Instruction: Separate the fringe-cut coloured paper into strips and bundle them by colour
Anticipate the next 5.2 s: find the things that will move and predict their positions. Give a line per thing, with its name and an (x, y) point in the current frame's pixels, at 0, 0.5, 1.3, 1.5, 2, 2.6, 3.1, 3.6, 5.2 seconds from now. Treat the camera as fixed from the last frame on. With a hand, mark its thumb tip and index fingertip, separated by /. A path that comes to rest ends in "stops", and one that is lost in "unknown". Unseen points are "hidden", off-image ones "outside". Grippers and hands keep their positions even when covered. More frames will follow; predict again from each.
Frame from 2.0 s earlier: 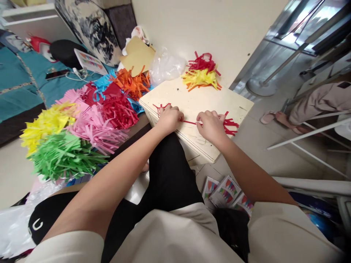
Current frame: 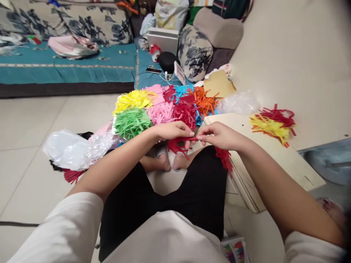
red paper tassel: (195, 139) (167, 135) (170, 137) (170, 138) (176, 138) (171, 140) (171, 144) stops
left hand: (198, 139)/(190, 146) (166, 136)/(167, 140) (171, 128)/(170, 126) (173, 125)/(170, 125) (176, 126)/(172, 124) (177, 126)/(172, 125) (172, 129)/(173, 129) (174, 130)/(175, 129) (180, 135)/(176, 139)
right hand: (195, 139)/(200, 143) (166, 135)/(172, 138) (170, 122)/(174, 121) (170, 121)/(175, 119) (171, 118)/(177, 118) (170, 119)/(171, 117) (174, 126)/(178, 123) (175, 127)/(179, 124) (241, 109)/(244, 104)

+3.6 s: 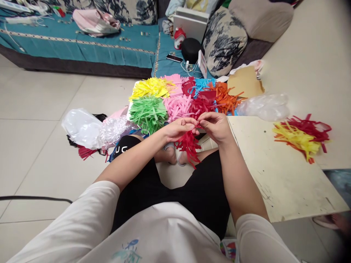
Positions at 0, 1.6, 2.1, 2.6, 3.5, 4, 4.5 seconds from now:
red paper tassel: (189, 142) (200, 120) (194, 122) (197, 125) (198, 129) (200, 136) (199, 137)
left hand: (197, 127)/(195, 125) (199, 133)/(192, 136) (201, 134)/(194, 136) (202, 134)/(194, 137) (201, 126)/(194, 128) (196, 130)/(192, 132) (191, 131)/(191, 133)
right hand: (198, 124)/(200, 121) (266, 114)/(272, 109) (273, 111)/(269, 108) unknown

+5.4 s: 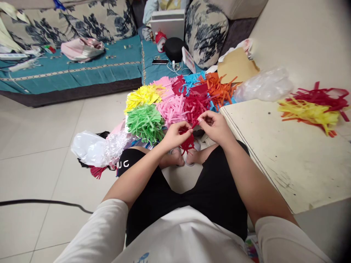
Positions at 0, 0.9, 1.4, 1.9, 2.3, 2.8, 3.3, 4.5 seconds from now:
red paper tassel: (188, 140) (215, 139) (313, 82) (291, 90) stops
left hand: (195, 131)/(190, 132) (194, 132)/(189, 132) (179, 119)/(175, 113) (194, 137)/(194, 140) (180, 132)/(177, 135) (171, 128)/(170, 121) (172, 124)/(168, 121) (173, 124)/(173, 125)
right hand: (194, 119)/(199, 122) (196, 124)/(198, 124) (318, 100)/(327, 100) (241, 112)/(239, 110) (180, 109)/(176, 107) (177, 119)/(175, 116) (175, 123)/(179, 123) (178, 123)/(176, 122)

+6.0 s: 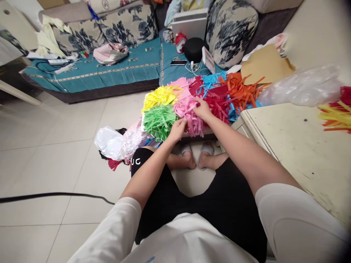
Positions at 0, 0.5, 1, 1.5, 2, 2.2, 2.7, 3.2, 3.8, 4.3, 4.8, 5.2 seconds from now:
pink fringed paper stack: (190, 113) (187, 116) (187, 115) (188, 115) (190, 118) (190, 121) (190, 120) (190, 121) (191, 124) stops
left hand: (188, 118)/(187, 128) (190, 130)/(186, 133) unknown
right hand: (192, 109)/(192, 101) (188, 120)/(184, 112) (196, 124)/(191, 124) (195, 120)/(190, 119) (194, 130)/(188, 131) (198, 116)/(190, 110) (198, 114)/(191, 108) (199, 123)/(194, 124) (198, 119)/(188, 115) (206, 111)/(199, 110) (219, 114)/(218, 117) (217, 142)/(211, 145)

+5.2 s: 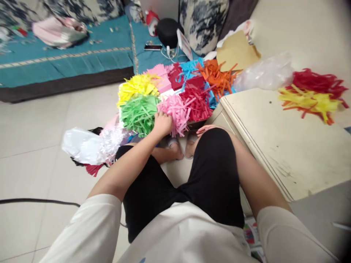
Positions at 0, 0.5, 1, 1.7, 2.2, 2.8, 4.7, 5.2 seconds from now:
pink fringed paper stack: (174, 114) (173, 115) (174, 112) (170, 113) (173, 112) (181, 133) (151, 104) (143, 95)
red fringed paper stack: (196, 99) (196, 99) (196, 99) (196, 99) (196, 99) (196, 99) hidden (190, 77)
left hand: (170, 121)/(169, 120) (172, 131)/(170, 130) (164, 106)/(166, 105) (153, 108)/(157, 102) (162, 101)/(164, 101) (174, 122)/(176, 124) (131, 94)/(133, 98) (120, 92)/(124, 96)
right hand: (200, 129)/(196, 133) (175, 107)/(167, 102) (182, 102)/(178, 102) (178, 102)/(175, 102) (180, 102)/(174, 102) (184, 100)/(174, 98) unknown

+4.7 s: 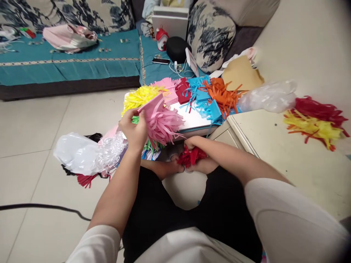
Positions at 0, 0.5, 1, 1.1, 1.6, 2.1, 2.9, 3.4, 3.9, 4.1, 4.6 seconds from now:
pink fringed paper stack: (160, 120) (154, 111) (166, 123) (170, 130) (189, 157) (198, 153) (198, 156) (189, 145) (193, 141) (188, 138) (188, 142)
red fringed paper stack: hidden (200, 96) (195, 109) (196, 108) (212, 114) stops
left hand: (141, 109)/(142, 113) (131, 107)/(133, 111) (153, 111)/(153, 115) (165, 116)/(163, 119) (194, 137)/(184, 136) (171, 113)/(166, 115) (153, 113)/(149, 111) (204, 139)/(193, 137) (186, 126)/(185, 126) (184, 124)/(180, 124) (192, 125)/(185, 124)

